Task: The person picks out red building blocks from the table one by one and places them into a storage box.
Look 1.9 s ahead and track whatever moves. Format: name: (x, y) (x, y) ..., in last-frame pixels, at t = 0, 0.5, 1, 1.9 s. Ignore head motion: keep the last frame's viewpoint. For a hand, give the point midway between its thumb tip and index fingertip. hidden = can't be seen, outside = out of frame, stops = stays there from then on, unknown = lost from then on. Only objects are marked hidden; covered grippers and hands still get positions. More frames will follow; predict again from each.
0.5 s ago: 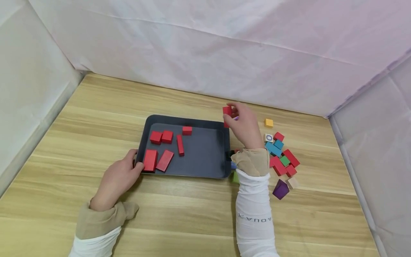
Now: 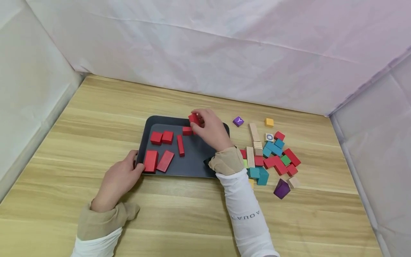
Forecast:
red rectangular block: (195, 121) (195, 124) (194, 127) (196, 135)
right hand: (191, 118) (191, 122) (189, 126) (195, 126)

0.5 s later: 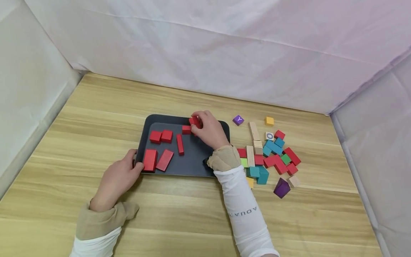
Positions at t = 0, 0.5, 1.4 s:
red rectangular block: (195, 123) (193, 126) (196, 134)

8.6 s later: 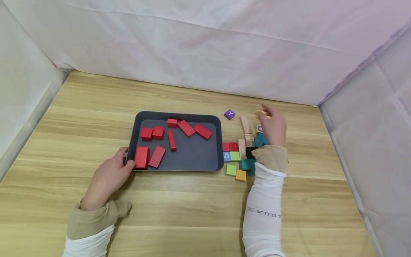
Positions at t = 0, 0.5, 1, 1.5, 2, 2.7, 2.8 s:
small red cube block: hidden (269, 127) (271, 127) (272, 128) (273, 125) (261, 114) (257, 111)
right hand: (261, 107) (275, 120) (272, 125) (271, 127) (273, 124) (259, 109) (256, 108)

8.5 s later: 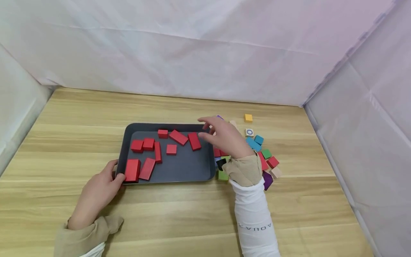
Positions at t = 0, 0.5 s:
right hand: (198, 128) (215, 139)

